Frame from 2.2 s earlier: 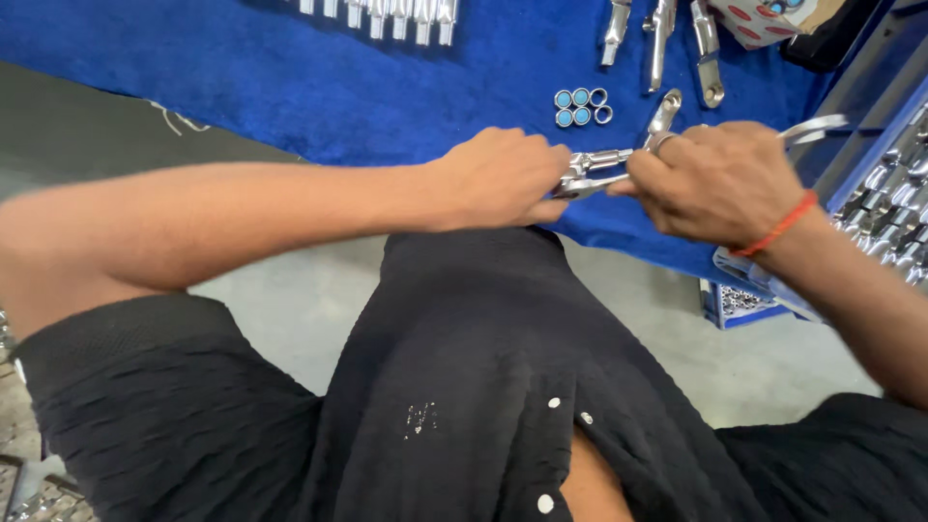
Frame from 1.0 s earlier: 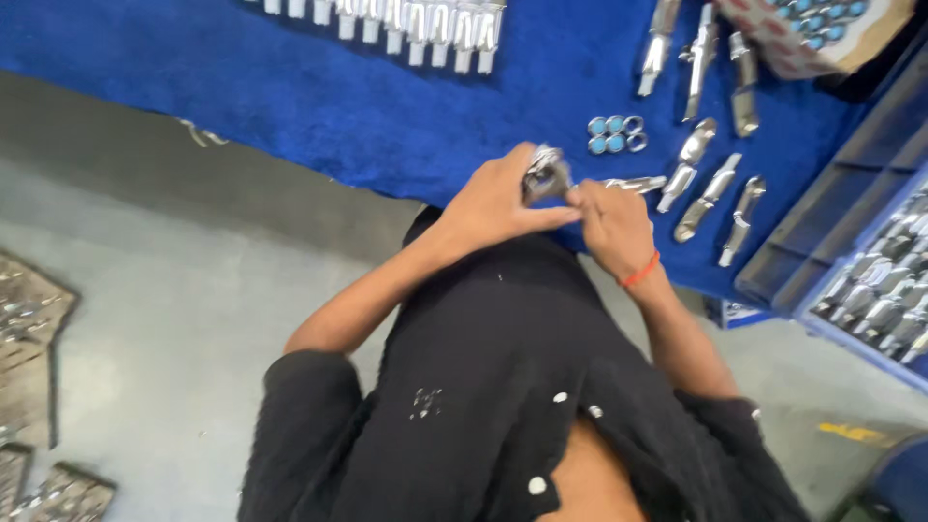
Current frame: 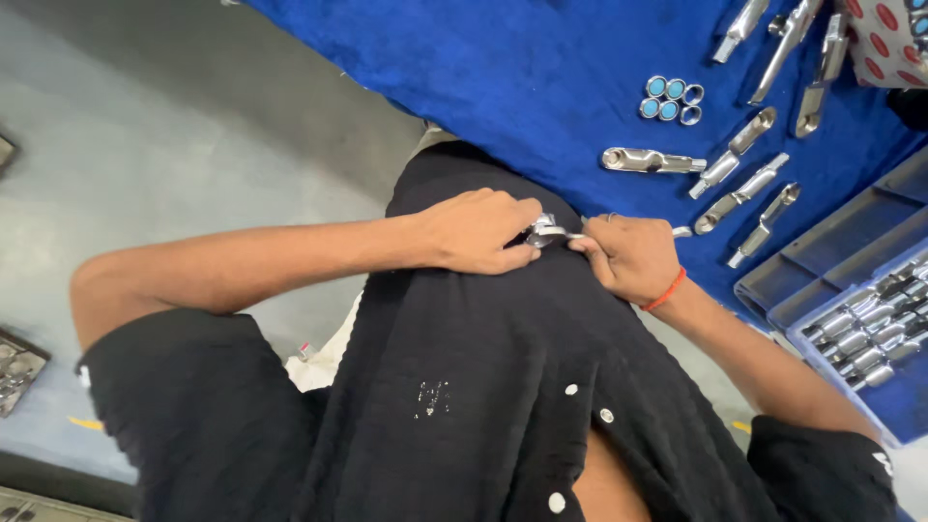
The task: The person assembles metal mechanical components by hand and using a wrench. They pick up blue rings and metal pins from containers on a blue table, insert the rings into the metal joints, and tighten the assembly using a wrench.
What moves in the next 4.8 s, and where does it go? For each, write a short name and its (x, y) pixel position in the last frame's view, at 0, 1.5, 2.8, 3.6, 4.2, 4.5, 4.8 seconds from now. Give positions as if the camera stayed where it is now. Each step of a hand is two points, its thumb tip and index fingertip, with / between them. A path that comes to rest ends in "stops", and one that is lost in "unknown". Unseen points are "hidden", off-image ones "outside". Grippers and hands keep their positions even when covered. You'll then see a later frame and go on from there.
steel open-ended wrench: (609, 235) (526, 134) stops
chrome tap body: (532, 229) outside hidden hidden hidden outside outside
chrome tap body: (741, 28) (741, 28) (741, 28) (741, 28) (704, 41) (571, 167) (581, 171)
left hand: (533, 255)/(517, 228) (534, 138)/(546, 99) (573, 321)/(571, 314) (427, 163)/(428, 154) (554, 106)/(569, 87) (536, 114)/(534, 122) (525, 129)/(523, 129)
right hand: (571, 239)/(593, 245) outside outside (687, 158)/(687, 156) (613, 105)/(651, 66) outside outside

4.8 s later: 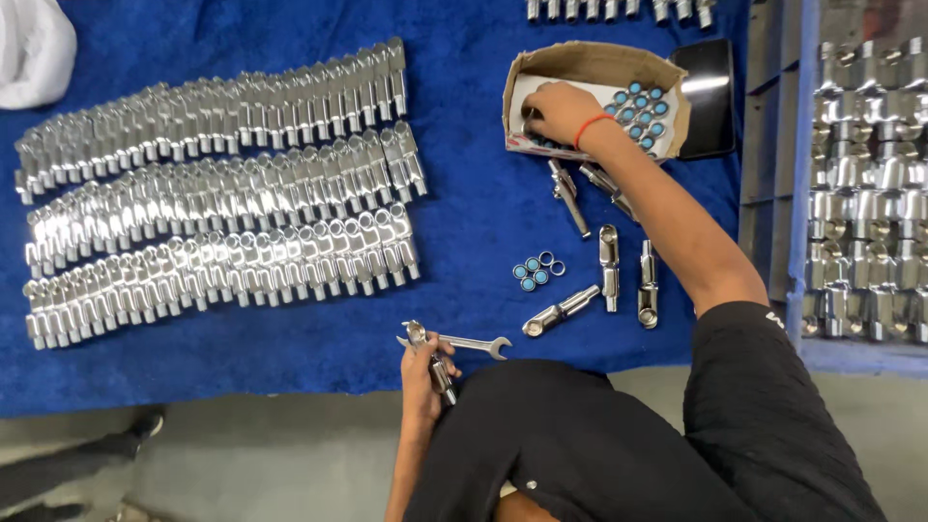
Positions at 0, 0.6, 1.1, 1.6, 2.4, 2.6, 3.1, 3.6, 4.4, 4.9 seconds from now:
steel open-ended wrench: (457, 342) (457, 342) (457, 342) (457, 342) (457, 342) (457, 342) (457, 342) (457, 342) (434, 335) (420, 331)
chrome tap body: (432, 362) (467, 327) (486, 333) (487, 351) (483, 346) (477, 327) (492, 275) (486, 262) (430, 296) (386, 356)
metal ring with blue insert: hidden (526, 123) (471, 339) (466, 330) (469, 336) hidden hidden hidden hidden hidden
left hand: (430, 340)/(433, 338) (464, 323)/(469, 317) (472, 342)/(476, 334) (454, 350)/(471, 322) (461, 368)/(454, 320) (477, 352)/(474, 303) (504, 313)/(526, 279) (494, 313)/(505, 277) (448, 321)/(448, 282) (375, 343)/(381, 329)
right hand: (528, 121)/(529, 111) (529, 147)/(531, 125) (481, 347)/(467, 327) (469, 343)/(466, 317) (473, 343)/(471, 328) (494, 323)/(484, 323) (542, 288)/(528, 297) (522, 303)/(524, 285) (457, 281)/(453, 292) (412, 330)/(406, 307)

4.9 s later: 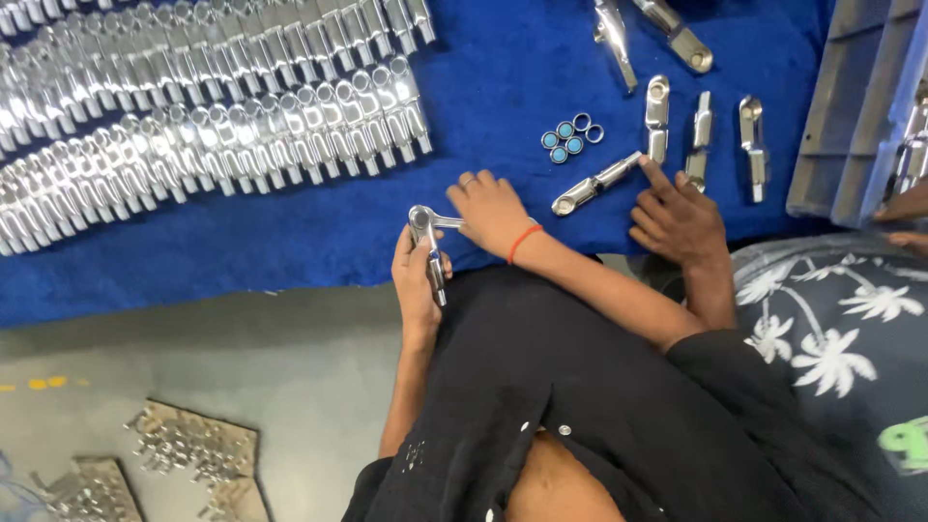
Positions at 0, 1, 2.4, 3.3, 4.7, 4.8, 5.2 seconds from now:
steel open-ended wrench: (471, 223) (537, 213) (555, 233) (566, 229) (564, 193) (567, 183) (547, 144)
chrome tap body: (431, 254) (479, 247) (482, 228) (486, 251) (470, 213) (477, 209) (475, 198)
left hand: (422, 239)/(427, 222) (488, 229)/(492, 224) (492, 236)/(495, 195) (473, 263)/(471, 254) (487, 236)/(466, 212) (490, 232)/(469, 211) (494, 218)/(473, 201)
right hand: (461, 222)/(453, 196) (527, 205)/(519, 222) (541, 219)/(541, 236) (523, 258)/(548, 242) (517, 219)/(527, 202) (520, 217)/(534, 201) (515, 194)/(532, 176)

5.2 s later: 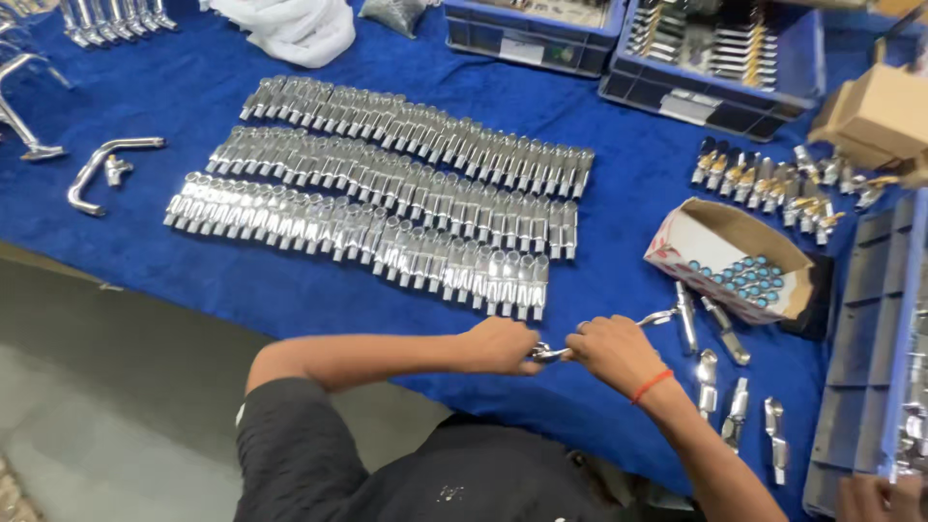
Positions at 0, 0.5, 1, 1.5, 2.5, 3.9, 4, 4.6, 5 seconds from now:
steel open-ended wrench: (606, 335) (604, 334) (603, 324) (589, 339) (605, 375) (508, 306) (541, 290) (585, 344) (594, 354)
chrome tap body: (529, 349) (528, 336) (530, 335) (520, 351) (572, 336) (448, 311) (478, 311) (546, 308) (544, 312)
left hand: (539, 371)/(524, 352) (534, 359)/(522, 342) (536, 356)/(520, 337) (530, 368)/(515, 352) (586, 339)/(575, 338) (468, 302)/(458, 295) (495, 298)/(491, 285) (553, 320)/(564, 301) (552, 329)/(561, 311)
right hand: (569, 358)/(584, 352) (575, 347)/(573, 342) (563, 341)/(577, 336) (555, 352)/(571, 351) (588, 351)/(582, 349) (509, 311)/(512, 316) (533, 296)/(529, 294) (586, 350)/(591, 329) (584, 349)/(588, 339)

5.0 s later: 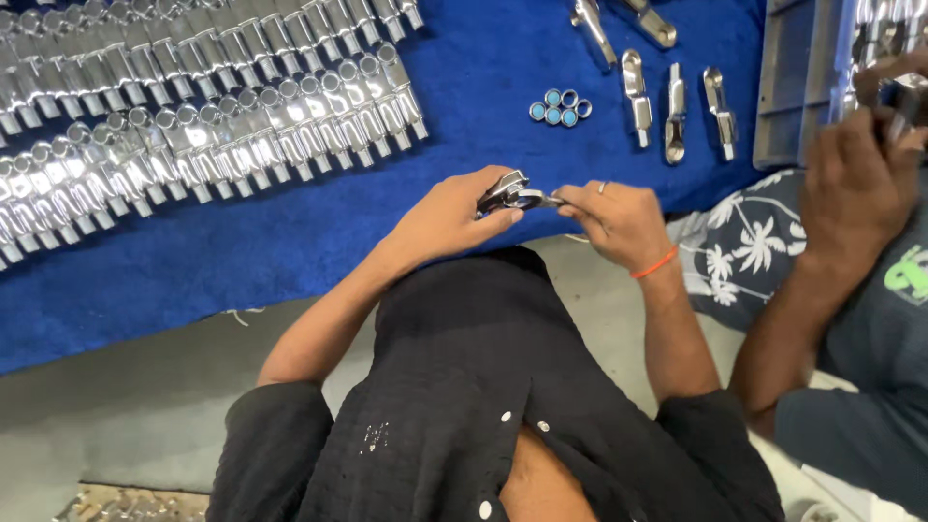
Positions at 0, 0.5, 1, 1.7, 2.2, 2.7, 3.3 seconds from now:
steel open-ended wrench: (577, 207) (583, 207) (586, 199) (563, 197) (478, 184) stops
chrome tap body: (496, 196) (509, 194) (519, 177) (491, 153) (467, 80) outside hidden
chrome tap body: hidden (575, 169) (575, 169) (575, 169) (575, 169) (559, 170) (541, 171)
left hand: (515, 216)/(516, 180) (531, 214)/(527, 188) (541, 189)/(531, 172) (504, 131)/(495, 120) (464, 124)/(424, 83) (393, 228)/(395, 207) (491, 213)/(488, 186)
right hand: (563, 209)/(563, 194) (565, 205)/(563, 197) (570, 190)/(568, 197) (563, 168)/(545, 191) (467, 107)/(471, 76) outside (525, 188)/(540, 165)

